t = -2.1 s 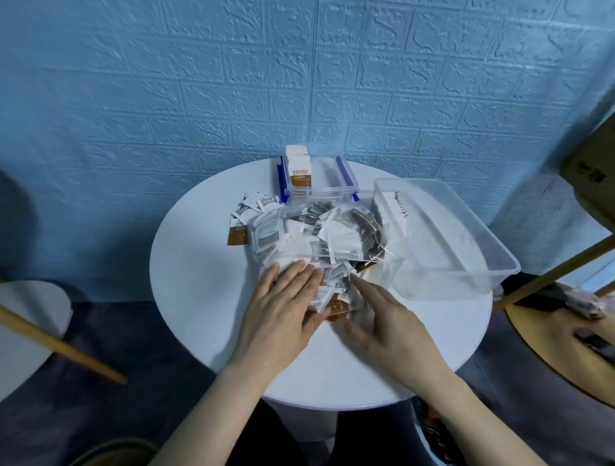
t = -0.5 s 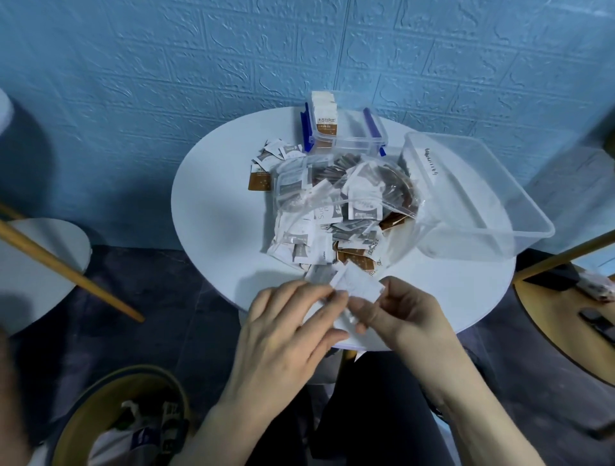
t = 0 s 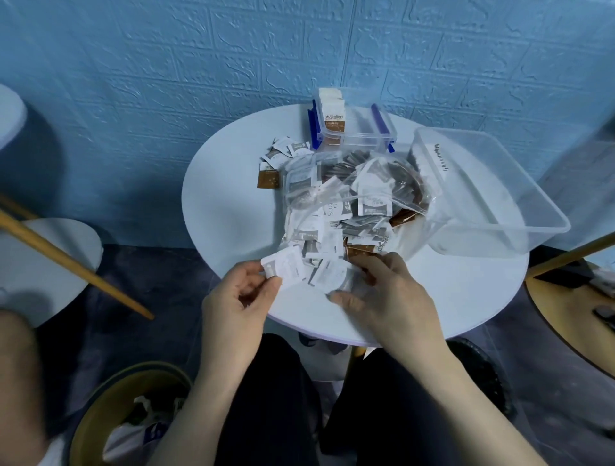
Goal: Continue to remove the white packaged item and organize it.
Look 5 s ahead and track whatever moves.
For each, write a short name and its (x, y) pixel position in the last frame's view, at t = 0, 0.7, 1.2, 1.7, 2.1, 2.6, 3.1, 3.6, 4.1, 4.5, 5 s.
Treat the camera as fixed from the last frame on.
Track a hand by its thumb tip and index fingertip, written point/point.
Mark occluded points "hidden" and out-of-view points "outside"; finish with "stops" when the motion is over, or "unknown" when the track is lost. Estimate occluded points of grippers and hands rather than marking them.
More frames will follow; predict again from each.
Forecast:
stack of white sachets: (284, 266) (332, 269) (292, 267) (312, 267) (307, 267) (302, 275) (305, 280) (304, 283) (305, 281) (308, 275) (314, 281)
left hand: (277, 278)/(273, 271) (324, 286)/(321, 277) (285, 276)/(278, 281) (305, 276)/(300, 272) (300, 282)/(303, 264) (297, 284)/(297, 266) (301, 286)/(302, 265) (300, 292)/(303, 267) (299, 294)/(295, 272) (299, 294)/(298, 263) (309, 293)/(313, 266)
right hand: (327, 294)/(347, 259) (329, 287)/(333, 299) (337, 291)/(359, 258) (340, 290)/(359, 256) (351, 283)/(355, 291) (333, 248)/(341, 228) (349, 254)/(355, 246) (361, 256)/(367, 255) (331, 255)/(317, 224) (334, 260)/(328, 255) (345, 277)/(337, 262)

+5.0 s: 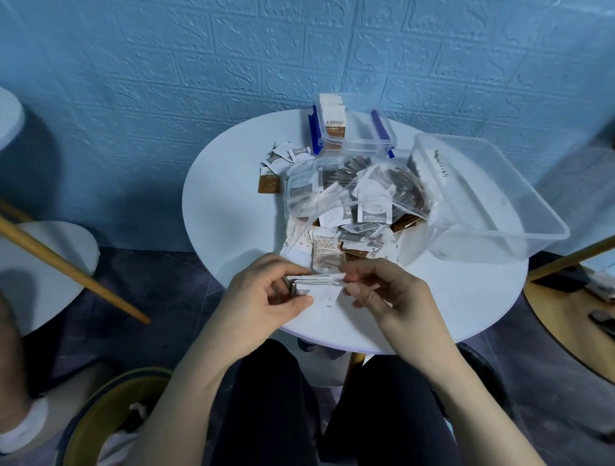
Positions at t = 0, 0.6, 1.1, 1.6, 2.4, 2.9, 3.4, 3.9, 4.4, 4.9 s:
stack of white sachets: (316, 287) (334, 287) (335, 290) (335, 289) (336, 291) (305, 270) (280, 255) (318, 271) (315, 271) (340, 292)
left hand: (311, 299)/(316, 273) (331, 299)/(334, 269) (330, 301)/(333, 273) (332, 302)/(335, 276) (334, 302)/(329, 279) (309, 278)/(298, 268) (281, 263)/(270, 254) (321, 281)/(313, 269) (318, 282)/(309, 269) (348, 310)/(343, 280)
right hand: (348, 284)/(340, 269) (363, 243)/(365, 223) (353, 271)/(353, 255) (349, 264)/(349, 222) (354, 279)/(339, 249) (339, 291)/(342, 271) (369, 253)/(368, 257) (365, 279)/(376, 284) (386, 271)/(390, 268) (361, 291)/(356, 266)

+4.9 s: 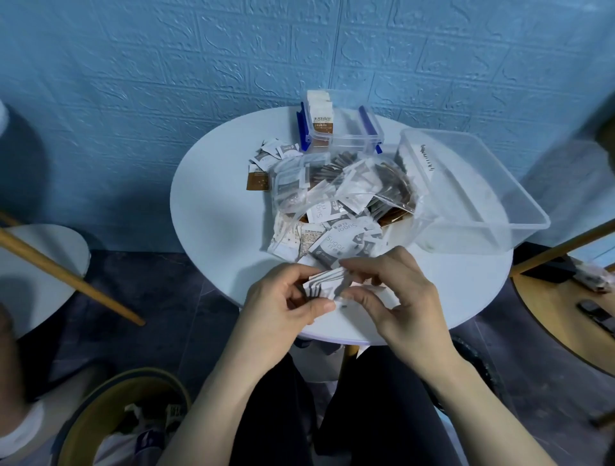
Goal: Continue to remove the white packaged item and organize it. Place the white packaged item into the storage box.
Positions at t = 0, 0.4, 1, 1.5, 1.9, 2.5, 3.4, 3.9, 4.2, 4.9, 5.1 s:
stack of white sachets: (327, 285) (336, 288) (344, 295) (342, 289) (341, 290) (347, 296) (490, 182) (437, 180) stops
left hand: (336, 303)/(330, 274) (337, 307)/(337, 277) (336, 316)/(339, 275) (344, 320)/(340, 259) (346, 323)/(339, 269) (340, 317)/(341, 264) (442, 260)/(428, 206) (451, 257)/(466, 215) (438, 260)/(465, 217) stops
right hand: (347, 283)/(341, 259) (348, 303)/(360, 263) (340, 312)/(348, 289) (332, 313)/(329, 265) (336, 310)/(332, 269) (342, 310)/(330, 281) (468, 211)/(465, 184) (431, 196)/(412, 182) (428, 203)/(435, 164) (422, 197)/(431, 204) (427, 192)/(436, 195)

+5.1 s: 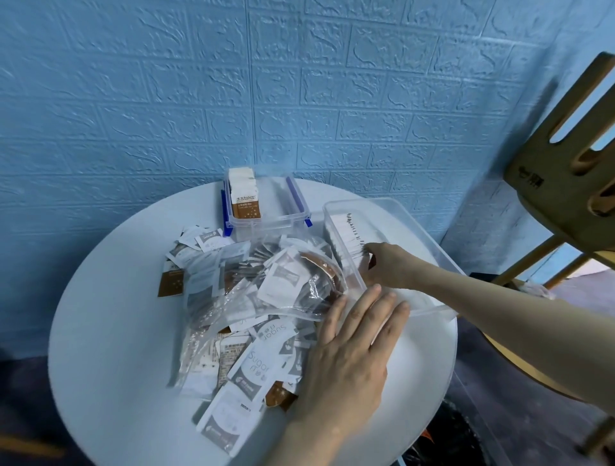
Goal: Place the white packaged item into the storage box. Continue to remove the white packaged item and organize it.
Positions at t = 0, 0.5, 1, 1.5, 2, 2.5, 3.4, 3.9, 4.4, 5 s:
stack of white sachets: (230, 419) (230, 419) (230, 419) (227, 408) (210, 414) (217, 414) (209, 437) (201, 441) (208, 445) (242, 456)
white sachet: hidden hidden hidden hidden (257, 361) (282, 399) (259, 451) (259, 448) (272, 460) hidden
left hand: (379, 355)/(399, 304) (372, 348)/(395, 304) (363, 389)/(384, 350) (240, 428)/(205, 401) (222, 428)/(202, 376) (188, 411)/(201, 405) (190, 420)/(196, 394) (180, 425)/(184, 396) (185, 430)/(191, 415) outside/(235, 432)
right hand: (361, 265)/(369, 268) (359, 265)/(367, 269) (351, 268)/(364, 243) (278, 395)/(283, 369) (262, 366)/(276, 369) (288, 405)/(302, 427) (272, 465)/(279, 453) outside/(265, 417) (274, 449)/(270, 434) (231, 449)/(223, 420)

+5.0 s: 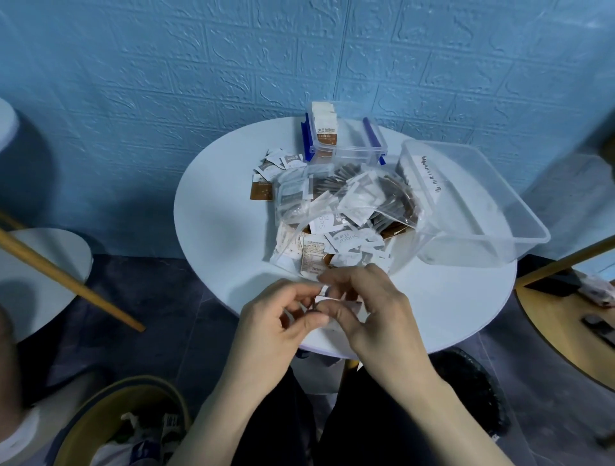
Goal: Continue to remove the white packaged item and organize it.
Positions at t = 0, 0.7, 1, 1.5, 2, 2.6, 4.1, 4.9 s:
stack of white sachets: (332, 304) (321, 290) (320, 289) (319, 287) (330, 295) (326, 300) (323, 296) (322, 295)
left hand: (331, 316)/(328, 285) (313, 298)/(304, 282) (310, 296)/(303, 285) (310, 294)/(304, 279) (320, 308)/(313, 287) (317, 310)/(308, 291) stops
right hand: (322, 299)/(320, 275) (345, 292)/(364, 285) (362, 283)/(363, 272) (381, 267)/(391, 277) (328, 311)/(352, 326) (329, 257)/(339, 234) (337, 266)/(349, 241) (375, 305)/(391, 312)

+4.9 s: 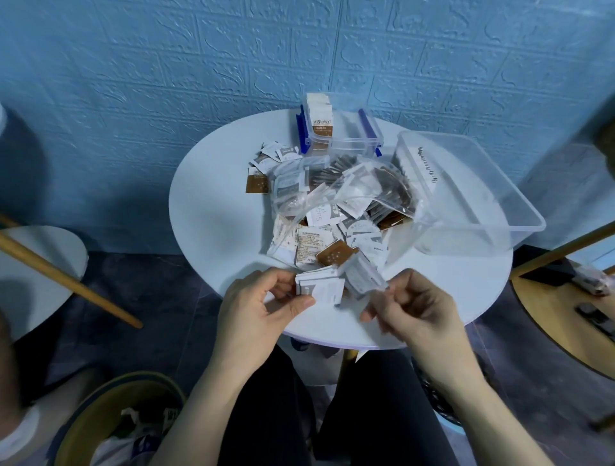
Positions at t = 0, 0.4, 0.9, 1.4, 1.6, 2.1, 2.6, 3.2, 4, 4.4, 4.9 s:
stack of white sachets: (320, 286) (310, 285) (322, 289) (322, 288) (325, 291) (324, 288) (322, 281) (325, 287) (326, 290) (325, 290) (337, 293)
left hand: (314, 298)/(303, 283) (313, 298)/(302, 284) (318, 303)/(309, 277) (321, 301)/(316, 271) (321, 303)/(322, 273) (322, 302)/(321, 268) (321, 295)/(316, 267) (323, 301)/(321, 266) (323, 313)/(320, 265) (320, 315)/(313, 279) (339, 318)/(321, 258)
right hand: (373, 295)/(389, 302) (362, 291)/(378, 308) (332, 314)/(348, 318) (327, 306)/(328, 286) (362, 281)/(358, 262) (380, 245)/(386, 249) (399, 256)/(402, 262) (345, 308)/(352, 302) (327, 301)/(330, 281) (319, 305)/(326, 269) (328, 304)/(316, 276)

